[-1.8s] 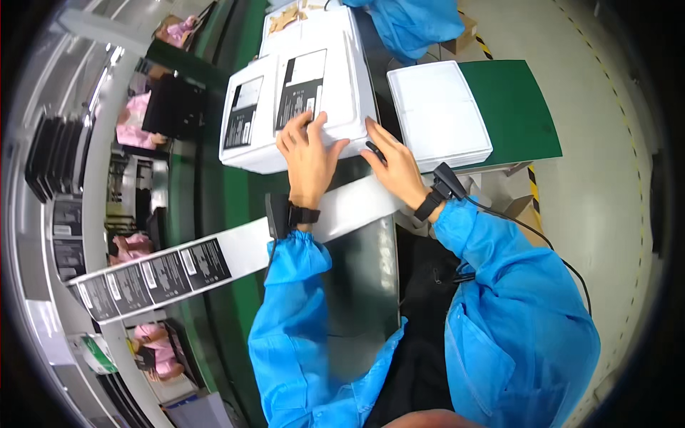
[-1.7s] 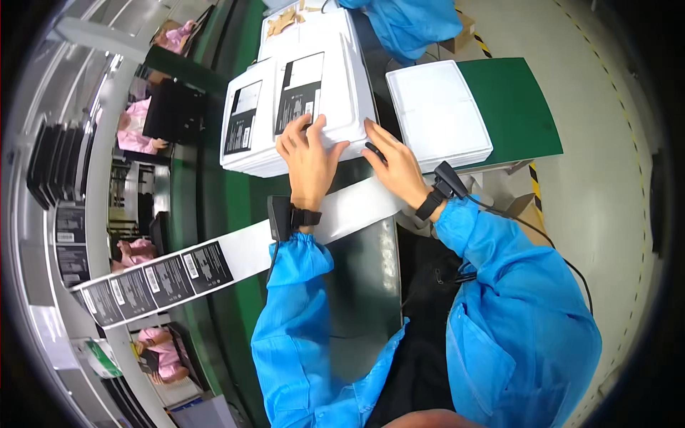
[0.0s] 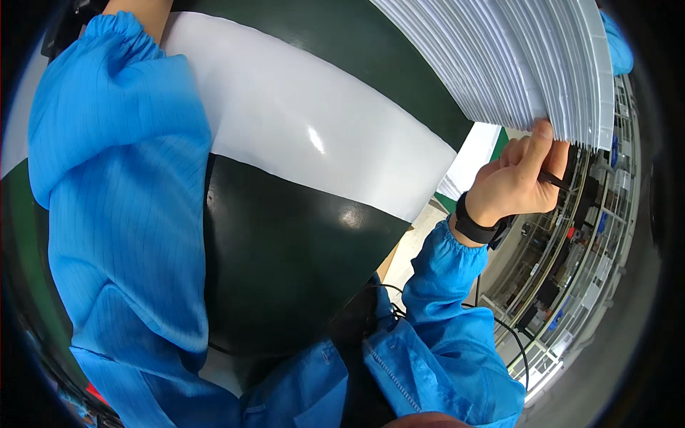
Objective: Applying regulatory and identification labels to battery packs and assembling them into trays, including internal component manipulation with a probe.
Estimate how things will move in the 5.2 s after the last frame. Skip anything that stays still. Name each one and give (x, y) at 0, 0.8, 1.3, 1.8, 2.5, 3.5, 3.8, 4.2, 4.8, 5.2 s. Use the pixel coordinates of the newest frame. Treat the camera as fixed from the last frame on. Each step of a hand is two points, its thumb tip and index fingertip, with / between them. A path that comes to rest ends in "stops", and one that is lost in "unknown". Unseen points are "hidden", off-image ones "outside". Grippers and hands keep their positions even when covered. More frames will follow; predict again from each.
tall stack of white battery trays: (524, 59) (528, 70) (484, 25) outside outside stops
strip of black barcode labels: (257, 107) (257, 107) (257, 107) (257, 107) (257, 107) (98, 12) hidden hidden hidden hidden
black probe tool: (552, 180) (550, 184) (521, 151) (493, 124) (432, 178) (304, 102) (447, 168) (430, 162) (348, 136) (254, 116)
right hand: (539, 122)/(539, 124) (540, 136)/(537, 127) (518, 123)/(538, 118) (476, 93)/(509, 81) (414, 164)/(423, 142) (250, 162)/(275, 122) (393, 203)/(405, 176) (415, 173)/(422, 163) (149, 313)/(158, 288) (75, 106)/(79, 135)

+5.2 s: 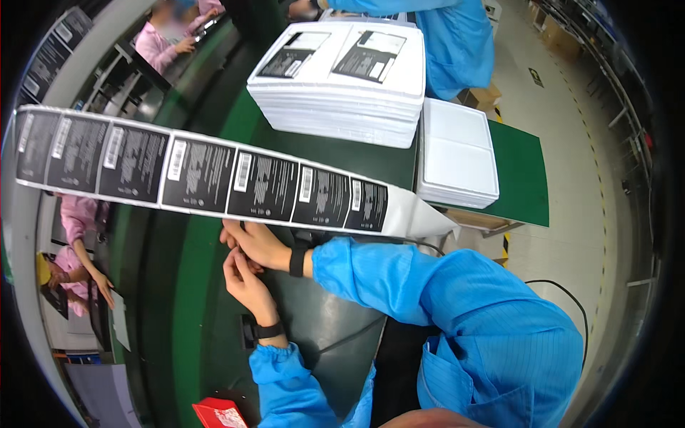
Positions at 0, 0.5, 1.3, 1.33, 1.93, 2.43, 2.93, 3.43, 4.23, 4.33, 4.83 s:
black probe tool: (315, 211) (244, 221) (240, 227) (240, 227) (241, 236) (240, 236) (242, 235) (242, 235) (392, 251) (417, 252) (426, 182)
left hand: (237, 255)/(241, 248) (251, 253)/(251, 249) (249, 253)/(240, 243) (249, 253)/(240, 243) (244, 254)/(234, 249) (239, 257)/(237, 243) (242, 255)/(241, 243) (244, 253)/(247, 253) (261, 244)/(257, 240) (296, 216)/(281, 204) (396, 124)/(379, 92)
right hand: (226, 219)/(227, 238) (226, 229)/(242, 245) (229, 221)/(238, 238) (228, 223)/(237, 238) (231, 216)/(236, 240) (231, 216)/(235, 241) (232, 217)/(235, 242) (232, 217)/(236, 243) (360, 289)/(353, 280) (388, 252)/(388, 241) (403, 94)/(402, 96)

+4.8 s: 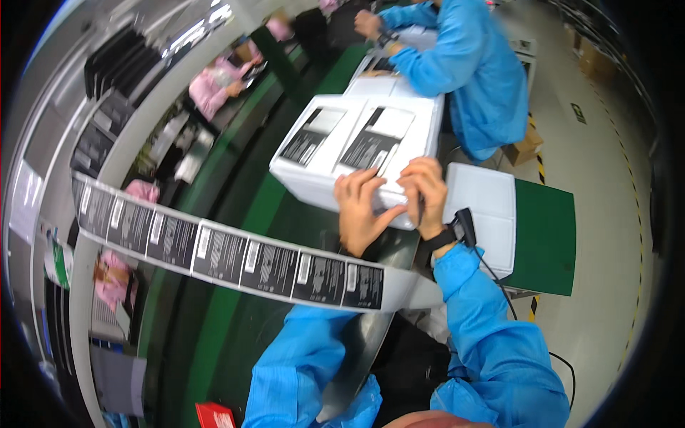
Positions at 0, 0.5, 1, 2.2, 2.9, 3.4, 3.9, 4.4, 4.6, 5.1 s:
black probe tool: (412, 271) (427, 212) (433, 215) (515, 265) (520, 259) (525, 254) (531, 226) (410, 61) (423, 65) (429, 68)
left hand: (402, 207)/(383, 179) (350, 190)/(329, 175) (283, 164)/(287, 157) (307, 250)/(307, 245) (281, 249)/(287, 234) unknown
right hand: (405, 182)/(404, 183) (415, 183)/(415, 195) (422, 184)/(423, 197) (509, 259)/(518, 253) (506, 259)/(513, 246) (510, 257)/(517, 245) (523, 226)/(529, 217) (435, 83)/(422, 65) (440, 82)/(425, 59) (446, 82)/(423, 56)

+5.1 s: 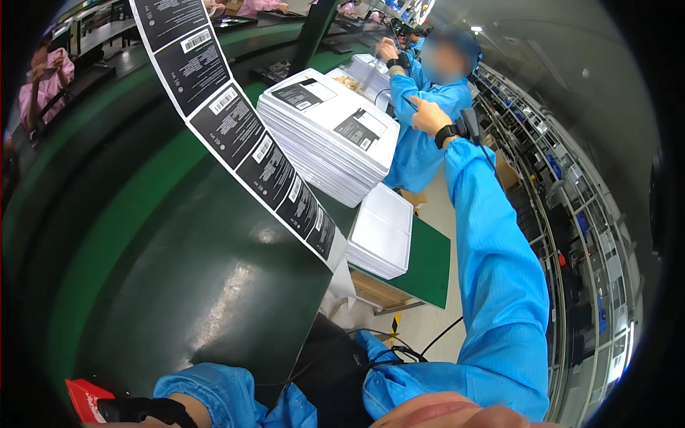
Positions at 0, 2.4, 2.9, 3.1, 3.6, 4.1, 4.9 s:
black probe tool: (411, 103) (364, 117) (365, 117) (364, 117) (359, 119) stops
right hand: (418, 117)/(410, 94) (355, 119)/(359, 116) (354, 119)/(358, 116) (353, 119)/(357, 116) (351, 121)/(353, 116) stops

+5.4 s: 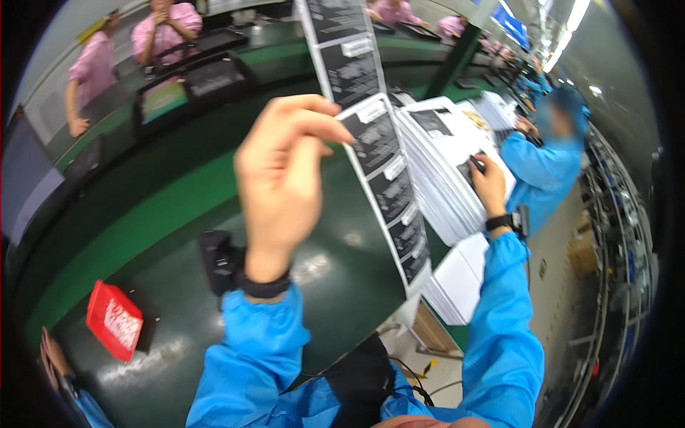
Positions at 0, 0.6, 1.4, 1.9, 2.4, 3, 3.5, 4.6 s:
left hand: (306, 134)/(333, 134) (254, 96)/(348, 67) (350, 151)/(355, 116) (356, 160)/(365, 121) (354, 160)/(364, 124) (349, 159)/(362, 128) (350, 160)/(362, 131) (442, 341)/(455, 339)

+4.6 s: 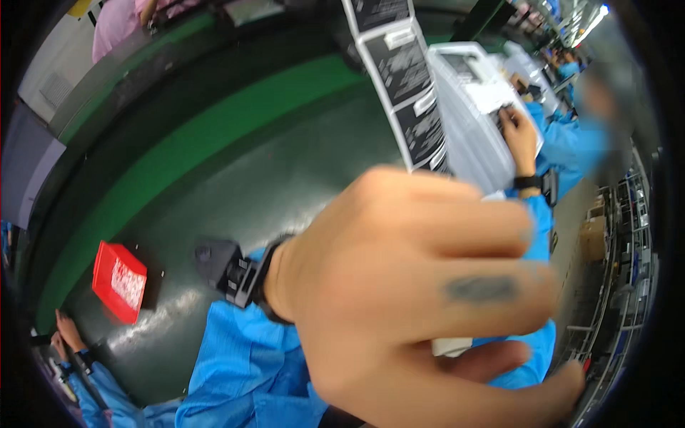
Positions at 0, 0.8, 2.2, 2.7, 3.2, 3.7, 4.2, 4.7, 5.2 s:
black probe tool: (511, 117) (508, 118) (512, 119) (513, 119) (512, 118) (518, 120) (444, 85) (380, 66) (358, 88)
open black tablet chassis with battery: hidden (326, 61) (326, 61) (326, 61) (326, 61) (326, 61) (322, 58) (322, 57) (297, 60)
left hand: (488, 317)/(503, 316) outside/(490, 296) (187, 271)/(219, 132) (165, 256)/(181, 115) (92, 274)/(70, 99) (321, 98)/(291, 84) (324, 95)/(296, 68) (314, 93)/(292, 74) (270, 125)/(242, 106)
right hand: (500, 111)/(506, 110) (498, 114)/(502, 111) (503, 115)/(508, 114) (503, 116)/(507, 118) (502, 115)/(506, 115) (510, 112)/(511, 114) (334, 167)/(328, 151) (374, 64)/(384, 60) (350, 80)/(348, 76)

